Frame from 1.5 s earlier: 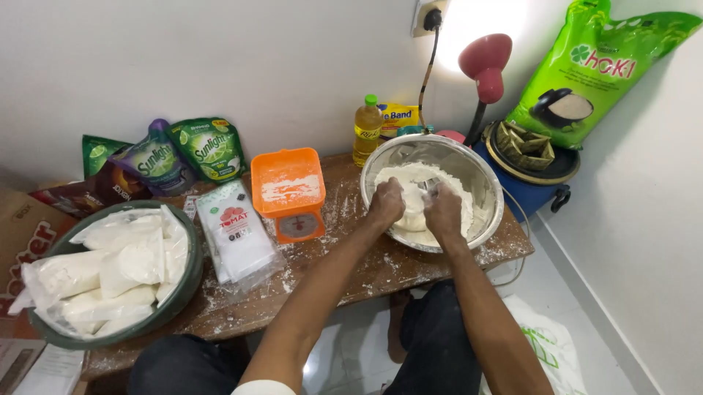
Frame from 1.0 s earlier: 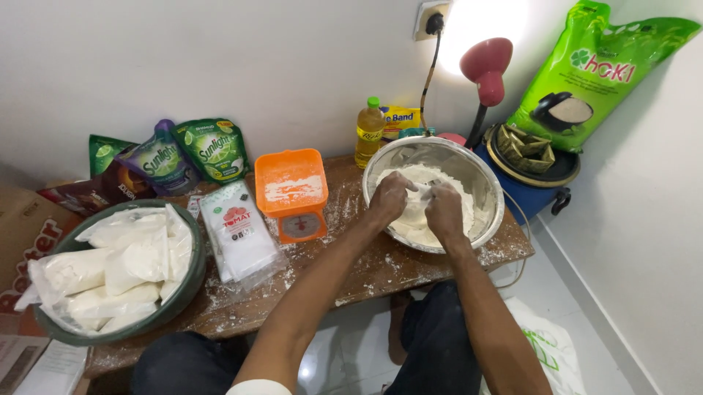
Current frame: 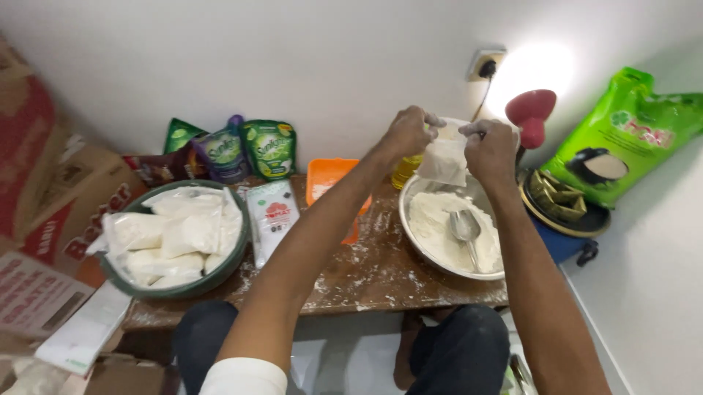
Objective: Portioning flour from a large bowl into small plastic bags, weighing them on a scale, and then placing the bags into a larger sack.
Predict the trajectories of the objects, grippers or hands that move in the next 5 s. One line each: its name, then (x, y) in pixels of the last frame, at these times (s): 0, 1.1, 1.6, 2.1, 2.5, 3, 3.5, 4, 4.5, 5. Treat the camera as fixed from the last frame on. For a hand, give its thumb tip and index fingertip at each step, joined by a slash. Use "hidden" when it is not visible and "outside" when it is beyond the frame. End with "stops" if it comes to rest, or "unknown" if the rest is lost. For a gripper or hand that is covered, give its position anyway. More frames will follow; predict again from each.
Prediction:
small clear plastic bag of flour: (445, 157) (342, 160) (339, 160) (342, 158) (342, 158) (342, 158) (342, 158) (345, 157) (342, 152) (412, 150)
left hand: (437, 135)/(442, 129) (328, 138)/(329, 138) (324, 133)/(326, 131) (276, 194)/(279, 185) (276, 223)/(276, 220) (280, 226)/(280, 224) (286, 211)/(285, 209) (341, 130)/(326, 138) (330, 122)/(328, 125) (405, 127)/(409, 122)
right hand: (476, 134)/(461, 130) (354, 139)/(346, 140) (349, 135)/(343, 131) (393, 189)/(395, 189) (407, 225)/(406, 220) (405, 230)/(404, 226) (398, 215)/(398, 215) (352, 131)/(365, 136) (354, 127)/(360, 131) (430, 116)/(432, 120)

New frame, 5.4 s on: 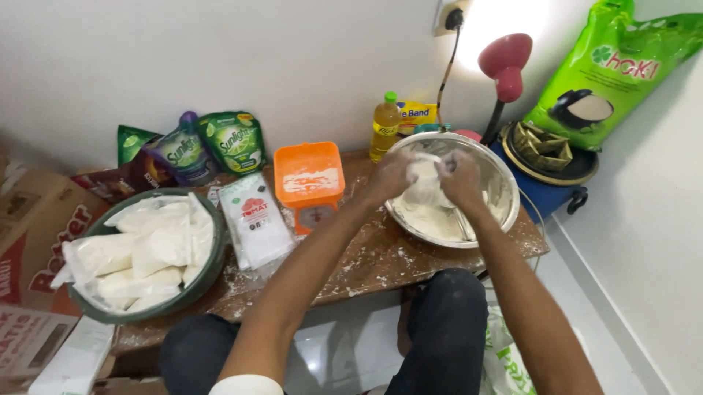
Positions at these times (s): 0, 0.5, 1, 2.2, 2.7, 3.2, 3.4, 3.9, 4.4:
small clear plastic bag of flour: (425, 181) (415, 202) (413, 199) (415, 200) (414, 206) stops
metal flour scoop: (457, 208) (454, 190) (463, 193) (478, 199) (478, 195) (469, 216) (468, 195) (488, 194) (438, 182)
left hand: (420, 174)/(415, 156) (413, 199)/(414, 182) (408, 192)/(407, 174) (410, 195)/(409, 178) (408, 198)/(408, 180) (410, 199)/(408, 182) (408, 200)/(408, 182) (409, 201)/(409, 185) (409, 205)/(410, 188)
right hand: (433, 163)/(441, 166) (460, 207)/(469, 200) (468, 212)/(476, 213) (479, 208)/(483, 213) (498, 199)/(498, 208) (481, 226)/(481, 230) (469, 211)/(473, 219) (502, 200)/(506, 199) (457, 186)/(456, 186)

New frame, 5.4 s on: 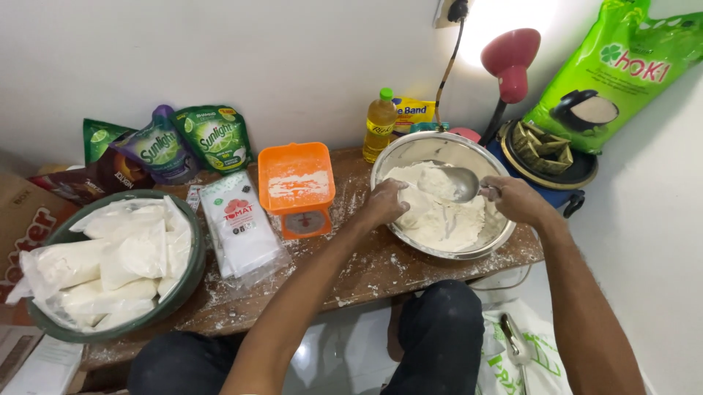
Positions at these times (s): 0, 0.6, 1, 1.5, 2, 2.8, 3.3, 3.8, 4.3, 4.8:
small clear plastic bag of flour: (414, 206) (418, 204) (417, 206) (412, 206) (414, 205) (416, 204) (422, 199) (432, 200) (432, 191) (408, 141)
metal flour scoop: (459, 184) (434, 189) (445, 166) (444, 193) (438, 219) stops
left hand: (408, 204)/(408, 185) (416, 210)/(412, 186) (413, 210)/(409, 185) (406, 200)/(408, 184) (407, 198)/(400, 189) (403, 191)/(402, 187) (413, 188)/(413, 182) (415, 187)/(419, 182) (422, 179)/(424, 171) (395, 107)/(400, 106)
right hand: (484, 190)/(477, 185) (456, 190)/(456, 197) (473, 163)/(475, 164) (456, 209)/(458, 212) (434, 207)/(439, 204) (433, 195)/(433, 189) (446, 185)/(443, 180) (455, 185)/(452, 181) (459, 169)/(453, 166) (440, 103)/(442, 95)

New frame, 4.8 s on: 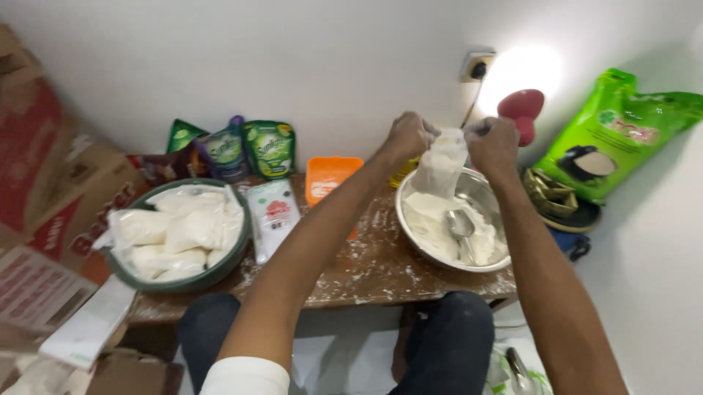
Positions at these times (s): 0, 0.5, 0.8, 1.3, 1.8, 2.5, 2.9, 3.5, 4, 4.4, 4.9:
small clear plastic bag of flour: (440, 165) (352, 149) (343, 157) (339, 167) (340, 164) (340, 164) (340, 164) (340, 164) (342, 164) (342, 150) (422, 149)
left hand: (433, 136)/(437, 136) (347, 122)/(346, 118) (333, 135)/(332, 132) (331, 140)/(327, 144) (317, 150)/(305, 140) (278, 219)/(274, 208) (274, 223)/(273, 216) (304, 164)/(296, 164) (338, 154)/(328, 154) (333, 132)/(331, 130) (414, 128)/(413, 124)
right hand: (471, 134)/(473, 129) (369, 111)/(371, 106) (355, 123)/(356, 118) (348, 135)/(352, 133) (369, 149)/(380, 148) (409, 221)/(414, 220) (413, 224)/(417, 226) (385, 170)/(389, 174) (351, 135)/(359, 138) (359, 121)/(364, 125) (446, 118)/(449, 124)

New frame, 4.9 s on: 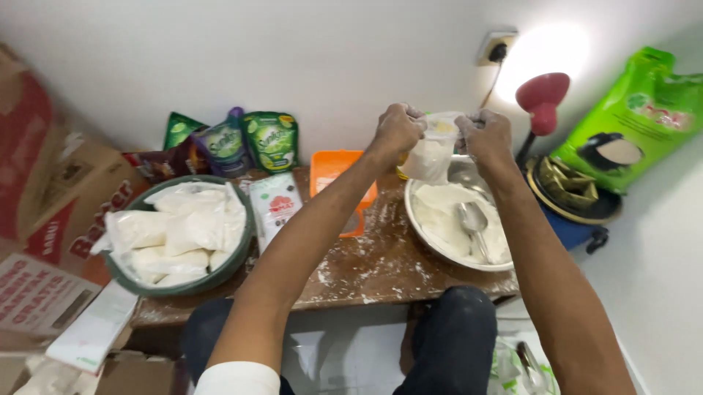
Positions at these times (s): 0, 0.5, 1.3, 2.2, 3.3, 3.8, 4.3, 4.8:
small clear plastic bag of flour: (432, 150) (466, 199) (456, 228) (452, 228) (446, 225) stops
metal flour scoop: (472, 218) (472, 218) (476, 218) (485, 254) (437, 214) (473, 197) (507, 239) (470, 207)
left hand: (423, 126)/(422, 120) (462, 176)/(455, 169) (448, 219)/(457, 212) (443, 222)/(451, 213) stops
right hand: (460, 115)/(463, 120) (492, 175)/(491, 178) (481, 246)/(490, 238) (501, 257)/(502, 258) (459, 215)/(458, 221) (483, 202)/(485, 209) (519, 232)/(520, 237) (488, 215)/(489, 219)

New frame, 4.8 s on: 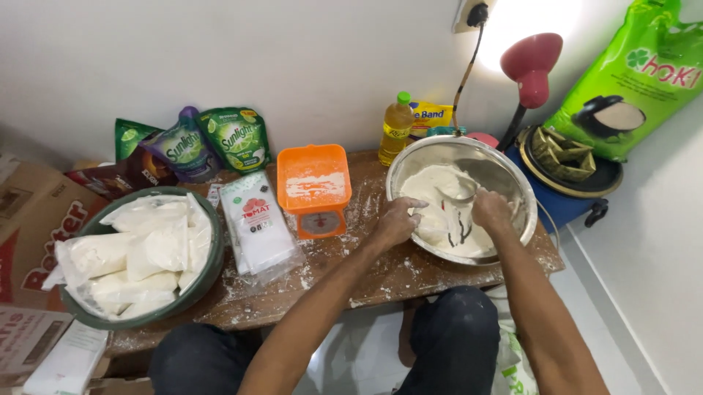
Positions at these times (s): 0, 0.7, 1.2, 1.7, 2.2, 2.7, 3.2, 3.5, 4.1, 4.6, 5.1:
small clear plastic bag of flour: (429, 222) (431, 217) (435, 217) (439, 216) (435, 219) (436, 222) (441, 223) (446, 218) (452, 197) (430, 137) (313, 128)
metal flour scoop: (458, 191) (452, 172) (485, 198) (470, 206) (479, 184) (464, 205) (463, 221) (463, 221) (463, 221) (463, 221) hidden
left hand: (423, 216)/(429, 203) (428, 216)/(429, 201) (432, 209)/(432, 193) (436, 212)/(434, 193) (433, 213)/(430, 194) (433, 214)/(435, 197) (435, 214)/(434, 197) (440, 204)/(438, 194) (448, 182)/(448, 166) (415, 116)/(416, 96) (291, 101)/(289, 82)
right hand: (478, 199)/(479, 203) (473, 199)/(468, 182) (517, 215)/(506, 193) (503, 208)/(497, 205) (506, 186)/(510, 188) (475, 225)/(480, 220) (451, 203)/(462, 214) (466, 203)/(469, 205) (478, 181)/(481, 184) (462, 104)/(468, 106) (336, 84)/(341, 88)

